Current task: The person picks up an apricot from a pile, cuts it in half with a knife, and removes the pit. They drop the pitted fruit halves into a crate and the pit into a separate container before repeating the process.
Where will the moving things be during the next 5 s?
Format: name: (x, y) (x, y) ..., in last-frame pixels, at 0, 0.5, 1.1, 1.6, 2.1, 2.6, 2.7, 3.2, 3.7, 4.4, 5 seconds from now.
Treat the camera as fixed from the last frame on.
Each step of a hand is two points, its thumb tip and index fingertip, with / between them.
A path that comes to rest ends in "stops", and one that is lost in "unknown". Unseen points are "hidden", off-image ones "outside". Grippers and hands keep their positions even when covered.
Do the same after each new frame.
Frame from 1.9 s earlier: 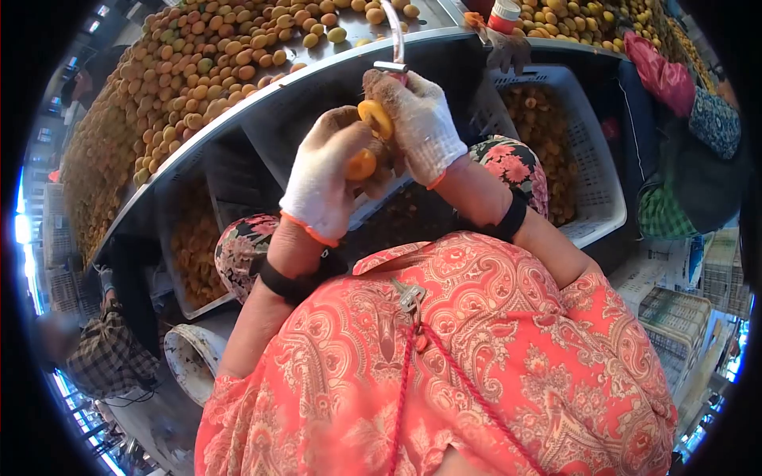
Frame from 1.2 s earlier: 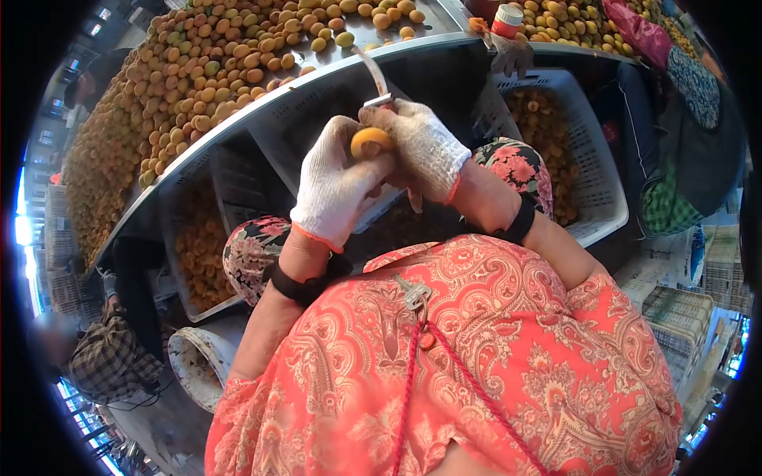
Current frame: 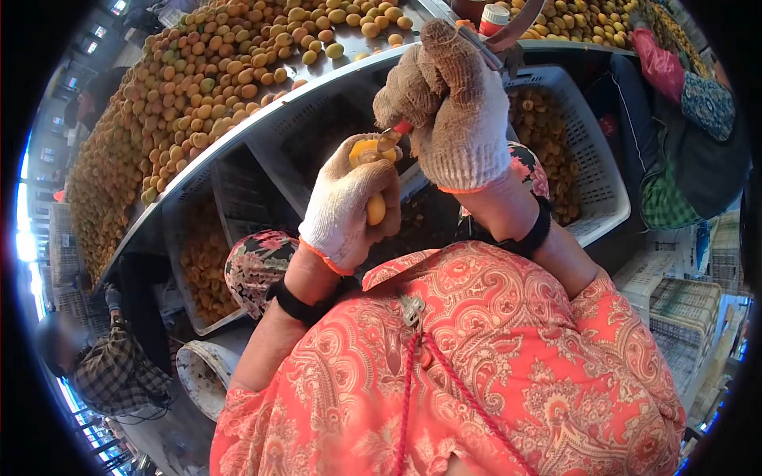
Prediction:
red-handled curved knife: (479, 50) (476, 57) (438, 71) (427, 94) (435, 78) (380, 106) (367, 116) (433, 66) (468, 51) (451, 55) (428, 68)
orange apricot: (373, 155) (371, 150) (387, 156) (387, 161) (374, 159) (337, 134) (344, 130) (346, 153) (370, 152) (380, 151) (370, 152)
left hand: (388, 166)/(392, 150) (387, 145)/(385, 137) (400, 166)/(388, 140) (391, 171)/(385, 152) (367, 146)/(389, 154) (341, 141)/(355, 119) (346, 144)/(354, 119) (362, 166)/(365, 140) (381, 159)/(386, 140) (401, 161)/(395, 138) (374, 158)/(368, 151)
right hand: (436, 28)/(436, 75) (430, 36)/(437, 89) (402, 59)/(415, 89) (398, 86)/(413, 105) (407, 62)/(411, 92) (359, 116)/(366, 116) (352, 139)/(360, 128) (376, 81)/(369, 90) (437, 21)/(414, 78) (431, 31)/(425, 95) (402, 63)/(401, 89)

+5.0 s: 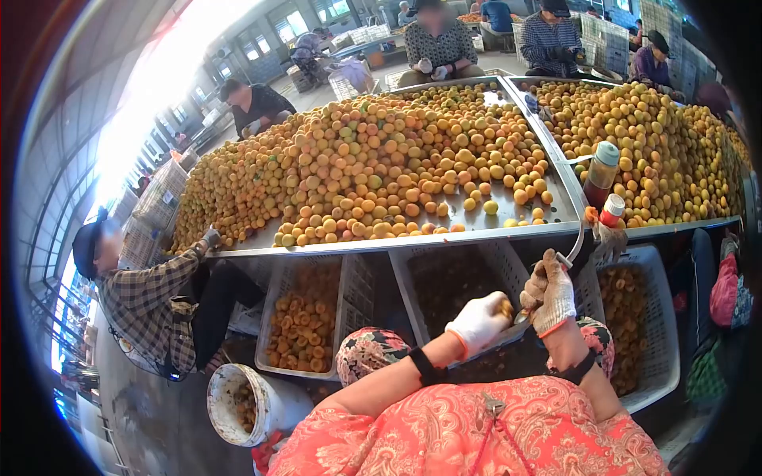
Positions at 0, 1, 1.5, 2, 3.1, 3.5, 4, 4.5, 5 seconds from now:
red-handled curved knife: (563, 261) (521, 279) (531, 277) (549, 270) (505, 304) (504, 304) (509, 300) (507, 298) (502, 303)
orange apricot: (505, 309) (313, 296) hidden hidden hidden hidden hidden hidden hidden
yellow-green apricot: (489, 207) (489, 207) (489, 207) (504, 211) (493, 275) (494, 272) (495, 269) (495, 273) (496, 277)
left hand: (506, 315)/(504, 309) (311, 283)/(297, 278) (474, 210)/(483, 194) (501, 225)/(507, 207) (493, 273)/(495, 264) (485, 265)/(499, 263) (490, 265)/(495, 264) (491, 267)/(496, 268) (487, 268)/(496, 274)
right hand: (548, 252)/(541, 271) (506, 294)/(510, 292) (523, 286)/(521, 290) (543, 276)/(540, 283) (498, 314)/(504, 312) (499, 312)/(507, 300) (502, 310)/(510, 305) (499, 308)/(505, 306) (496, 312)/(500, 304)

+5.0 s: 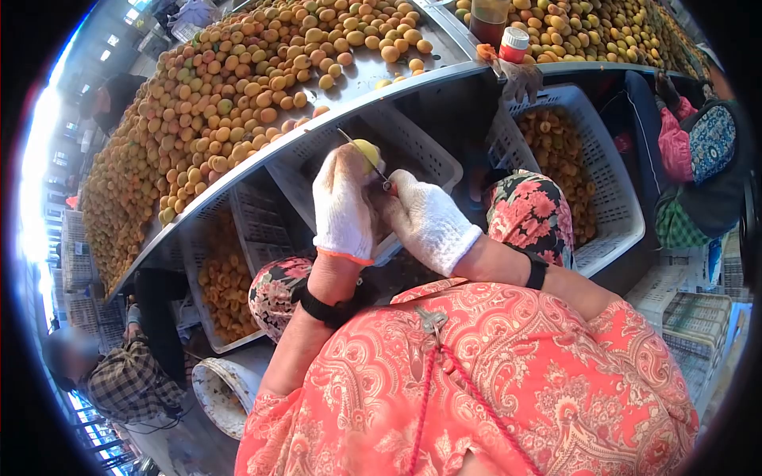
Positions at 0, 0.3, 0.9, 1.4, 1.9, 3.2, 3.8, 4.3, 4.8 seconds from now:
red-handled curved knife: (387, 184) (378, 183) (396, 132) (363, 177) (465, 104) (471, 144) (424, 201) (406, 235) (391, 243)
yellow-green apricot: (363, 155) (356, 159) (360, 163) (365, 167) (366, 189) (368, 193) (356, 210) (367, 251) (353, 198)
left hand: (343, 147)/(365, 150) (332, 151)/(359, 153) (376, 164)/(392, 143) (335, 156)/(365, 147) (346, 170)/(386, 155) (345, 169)/(380, 164) (316, 177)/(366, 188) (332, 184)/(378, 201) (324, 178)/(353, 181)
right hand: (382, 200)/(387, 187) (376, 199)/(383, 189) (385, 150)/(391, 147) (360, 203)/(376, 178) (430, 119)/(421, 118) (428, 121)/(424, 158) (386, 197)/(370, 172) (361, 230)/(362, 207) (360, 227)/(355, 193)

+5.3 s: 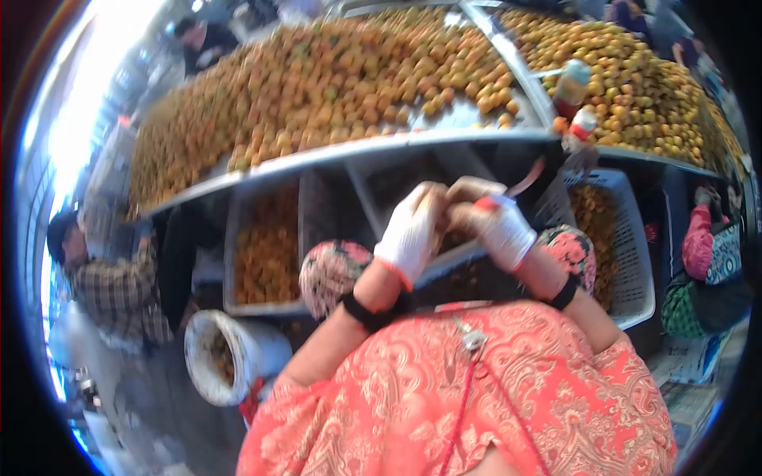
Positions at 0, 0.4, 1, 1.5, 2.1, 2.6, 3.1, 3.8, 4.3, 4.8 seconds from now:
red-handled curved knife: (494, 200) (498, 173) (519, 199) (543, 202) (552, 205) (557, 201) (554, 202) stops
yellow-green apricot: (364, 200) (303, 205) hidden hidden hidden hidden hidden hidden hidden hidden
bunch of whole apricots: hidden (465, 96) (503, 79) (478, 92) (501, 71) (454, 94) (491, 56) (441, 110) (410, 122) (408, 118)
left hand: (434, 191)/(451, 195) (305, 177)/(316, 175) (479, 105)/(495, 88) (462, 98)/(462, 98) (494, 86)/(499, 81) (461, 92)/(465, 89) (495, 80)/(502, 69) (467, 96)/(472, 87) (427, 109)/(423, 106) (498, 82)/(502, 75)
right hand: (452, 215)/(446, 210) (471, 183)/(468, 190) (500, 205)/(499, 209) (524, 201)/(522, 208) (532, 203)/(532, 207) (537, 196)/(534, 201) (534, 200)/(532, 202) (530, 201)/(528, 207) (528, 204)/(526, 210) (531, 201)/(529, 204)

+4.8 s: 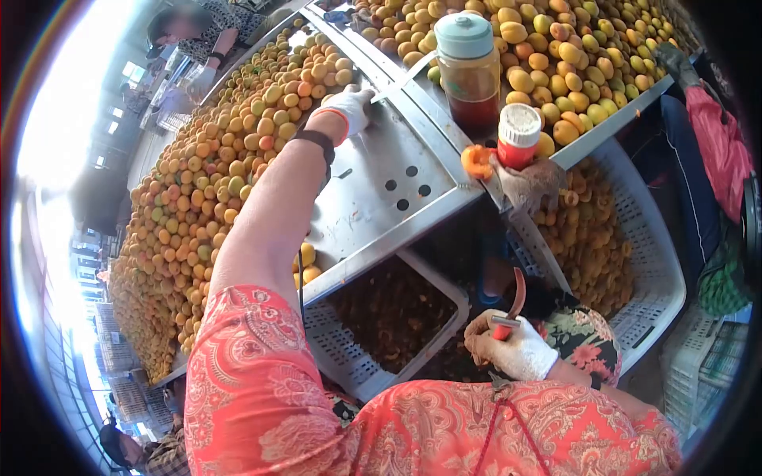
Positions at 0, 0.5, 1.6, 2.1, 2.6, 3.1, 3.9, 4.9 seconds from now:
red-handled curved knife: (505, 321) (509, 341) (338, 475) (354, 459) (348, 466) (350, 445) outside (310, 441)
orange apricot: hidden hidden (282, 475) outside (295, 473) (322, 451) outside hidden
left hand: (361, 120)/(366, 99) (278, 195)/(283, 178) outside/(283, 457) outside/(293, 462) outside/(281, 452) (307, 455)/(322, 440) outside/(295, 470) (307, 440)/(303, 415)
right hand: (470, 342)/(468, 342) (468, 354)/(466, 351) outside (361, 467)/(360, 459) outside/(362, 470) (360, 458)/(361, 443) outside (308, 452)/(318, 447)

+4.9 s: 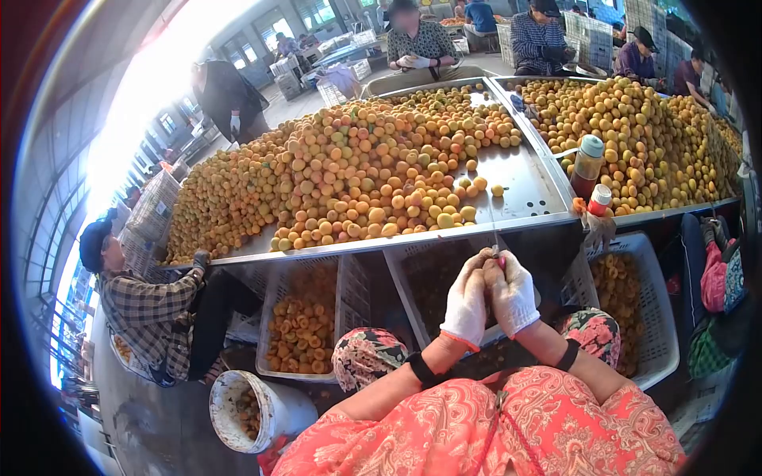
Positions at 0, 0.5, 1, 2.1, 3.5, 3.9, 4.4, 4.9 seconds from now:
red-handled curved knife: (499, 253) (507, 253) (496, 249) (495, 258) (488, 275) (503, 265) (505, 273) (523, 260)
orange apricot: hidden hidden hidden (481, 278) hidden (379, 298) hidden hidden
left hand: (478, 269)/(486, 252) (498, 286)/(498, 261) (478, 271)/(485, 254) (482, 283)/(486, 287) (479, 294)/(486, 309) (383, 300)/(377, 302) (364, 205)/(356, 195) (477, 209)/(480, 201)
right hand: (489, 264)/(489, 271) (500, 260)/(491, 268) (487, 256)/(488, 263) (488, 273)/(484, 275) (478, 290)/(476, 292) (490, 280)/(491, 284) (499, 285)/(499, 287) (520, 269)/(517, 276)

